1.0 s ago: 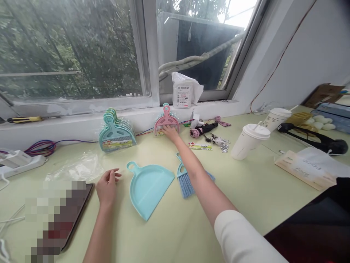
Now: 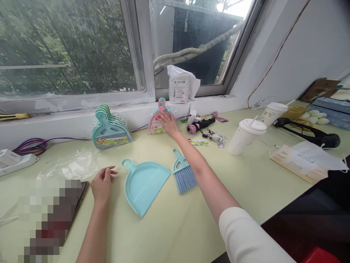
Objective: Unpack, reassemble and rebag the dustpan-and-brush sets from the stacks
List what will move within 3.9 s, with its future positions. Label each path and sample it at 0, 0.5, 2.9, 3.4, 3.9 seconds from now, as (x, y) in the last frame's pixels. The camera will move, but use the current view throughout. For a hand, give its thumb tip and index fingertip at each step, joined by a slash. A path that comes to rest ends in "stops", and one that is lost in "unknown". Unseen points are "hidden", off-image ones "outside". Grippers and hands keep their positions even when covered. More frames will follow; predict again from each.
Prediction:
right hand: (165, 124)/(157, 117) (172, 129)/(166, 128) (211, 134)/(209, 131) (211, 131)/(210, 128) (212, 132)/(212, 129)

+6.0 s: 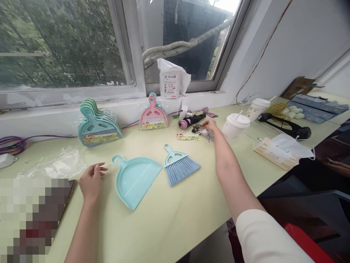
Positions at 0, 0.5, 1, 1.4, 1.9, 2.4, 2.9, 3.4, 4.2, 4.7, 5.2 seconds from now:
teal dustpan: (136, 179) (136, 179) (136, 179) (137, 179) (140, 183) (162, 178) (165, 176) (163, 175) (128, 168) (132, 170) (135, 170)
teal brush with blue bristles: (180, 165) (180, 165) (180, 165) (177, 163) (175, 162) (161, 167) (164, 168) (163, 167) (130, 162) (133, 164) (137, 164)
colorful paper label: (188, 137) (188, 137) (188, 137) (188, 137) (188, 137) (188, 137) (188, 137) (188, 137) (173, 144) (158, 154) (145, 159)
left hand: (99, 166)/(105, 164) (99, 166)/(105, 164) (104, 166)/(107, 164) (116, 169)/(116, 168) (120, 177)/(121, 178) (144, 171)/(146, 176) (136, 175)/(142, 166) (142, 178)/(150, 172) (121, 168)/(121, 161) (126, 168)/(124, 162) (136, 168)/(135, 162)

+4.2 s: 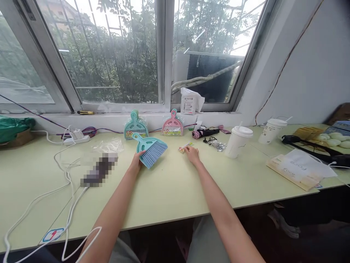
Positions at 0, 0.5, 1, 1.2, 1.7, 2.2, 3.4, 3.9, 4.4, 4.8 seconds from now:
teal dustpan: (150, 150) (152, 152) (155, 151) (157, 150) (159, 149) (168, 150) (172, 146) (171, 149) (164, 155) (162, 148)
teal brush with blue bristles: (151, 150) (153, 153) (156, 152) (157, 151) (160, 149) (168, 149) (172, 146) (172, 149) (165, 155) (162, 147)
colorful paper label: (185, 148) (172, 153) (161, 152) (160, 151) (166, 149) (173, 148) (175, 147) (176, 149) (170, 152) (167, 148)
clear plastic bag: (108, 147) (108, 147) (108, 147) (108, 147) (108, 147) (109, 149) (149, 163) (144, 153) (141, 147) (146, 140)
left hand: (146, 150)/(146, 148) (149, 151)/(148, 149) (155, 151)/(155, 150) (156, 155)/(154, 150) (144, 150)/(141, 144) (115, 164)/(102, 156) (144, 165)/(142, 165) (144, 158)/(146, 150) (139, 153)/(139, 151) (153, 149)/(149, 141)
right hand: (184, 148)/(184, 148) (175, 155)/(172, 151) (159, 155)/(160, 155) (156, 156)/(156, 156) (165, 153)/(168, 149) (173, 152)/(176, 148) (175, 150)/(179, 147) (178, 151)/(180, 146) (171, 154)/(172, 151) (166, 152)/(167, 150)

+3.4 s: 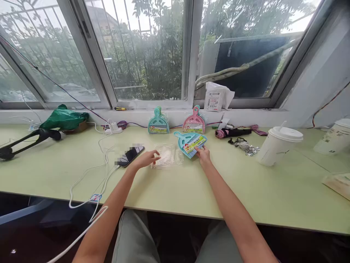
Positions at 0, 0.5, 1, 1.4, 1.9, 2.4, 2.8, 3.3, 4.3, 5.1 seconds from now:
teal dustpan: (190, 143) (190, 146) (182, 150) (180, 143) (182, 138) (184, 138) (179, 141) (180, 140) (179, 140) (183, 136)
teal brush with blue bristles: (191, 143) (190, 146) (183, 150) (180, 143) (183, 138) (185, 139) (180, 141) (181, 140) (179, 140) (184, 136)
colorful paper label: (195, 144) (195, 146) (188, 149) (184, 145) (189, 141) (191, 140) (183, 143) (187, 141) (183, 144) (186, 142)
clear plastic bag: (167, 156) (163, 147) (160, 142) (163, 136) (168, 133) (169, 135) (170, 136) (172, 136) (172, 138) (181, 137)
left hand: (162, 158)/(160, 158) (162, 151)/(165, 144) (159, 146)/(159, 145) (171, 144)/(168, 136) (175, 142)/(178, 140) unknown
right hand: (194, 147)/(198, 145) (197, 148)/(199, 144) (189, 151)/(190, 147) (183, 148)/(185, 146) (186, 145)/(189, 143) (186, 145)/(190, 143) (180, 148)/(184, 144) (184, 147)/(187, 145) (181, 147)/(184, 144) (187, 144)/(190, 141)

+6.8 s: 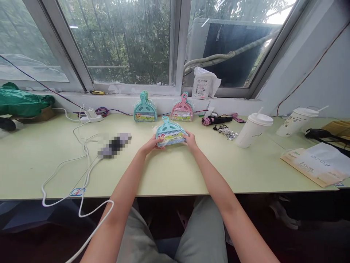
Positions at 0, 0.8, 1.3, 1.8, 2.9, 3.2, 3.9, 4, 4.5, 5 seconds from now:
teal dustpan: (170, 133) (168, 126) (145, 116) (142, 112) stops
teal brush with blue bristles: (170, 133) (168, 128) (146, 118) (142, 114) stops
colorful paper label: (171, 137) (168, 134) (146, 123) (143, 118) stops
clear plastic bag: (170, 134) (168, 128) (145, 117) (142, 113) stops
pink dustpan: (182, 110) (182, 110) (182, 110) (182, 110) (180, 111) (178, 117) (160, 129) (161, 130) (169, 132) (180, 129)
pink brush with white bristles: (182, 112) (182, 112) (182, 112) (182, 112) (179, 113) (178, 119) (162, 131) (163, 132) (170, 134) (181, 131)
colorful paper label: (182, 118) (182, 118) (182, 118) (182, 118) (178, 118) (179, 124) (166, 138) (168, 137) (174, 138) (186, 135)
clear plastic bag: (182, 110) (182, 110) (182, 110) (182, 110) (180, 112) (178, 117) (160, 130) (161, 131) (164, 131) (124, 129)
left hand: (165, 139)/(163, 133) (156, 133)/(149, 126) (138, 125)/(135, 122) (136, 120)/(131, 116) (152, 123)/(154, 118) (155, 123)/(155, 119) (158, 133)/(158, 128) (158, 132)/(156, 126) (157, 129)/(162, 131) (121, 133)/(108, 136)
right hand: (182, 134)/(182, 129) (178, 133)/(181, 131) (160, 123)/(159, 120) (154, 118)/(155, 110) (188, 116)/(189, 117) (190, 117)/(189, 120) (168, 138)/(170, 142) (168, 138)/(168, 143) (176, 135)/(179, 134) (186, 132)/(187, 130)

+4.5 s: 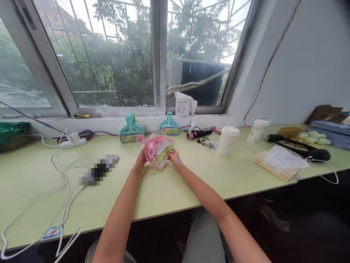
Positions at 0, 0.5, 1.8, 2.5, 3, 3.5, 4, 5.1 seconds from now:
pink dustpan: (157, 150) (167, 146) (152, 151) (160, 160) (155, 154) (150, 160) (153, 161) (175, 159)
pink brush with white bristles: (159, 151) (169, 147) (154, 154) (161, 160) (160, 156) (180, 163) (179, 162) (175, 159)
colorful paper label: (163, 155) (173, 150) (193, 151) stops
clear plastic bag: (153, 148) (113, 150) (106, 160) stops
left hand: (146, 147)/(151, 149) (109, 155)/(95, 160) (142, 148)/(144, 147) (156, 148)/(160, 147) (150, 149)/(151, 143) (140, 152)/(138, 153) (143, 156)/(141, 160) (164, 163)/(165, 162)
right hand: (165, 151)/(168, 150) (173, 147)/(175, 146) (175, 143)/(173, 145) (162, 148)/(163, 150) (162, 145)/(163, 146) (177, 157)/(180, 154) (177, 156)/(178, 155) (171, 159)/(170, 159)

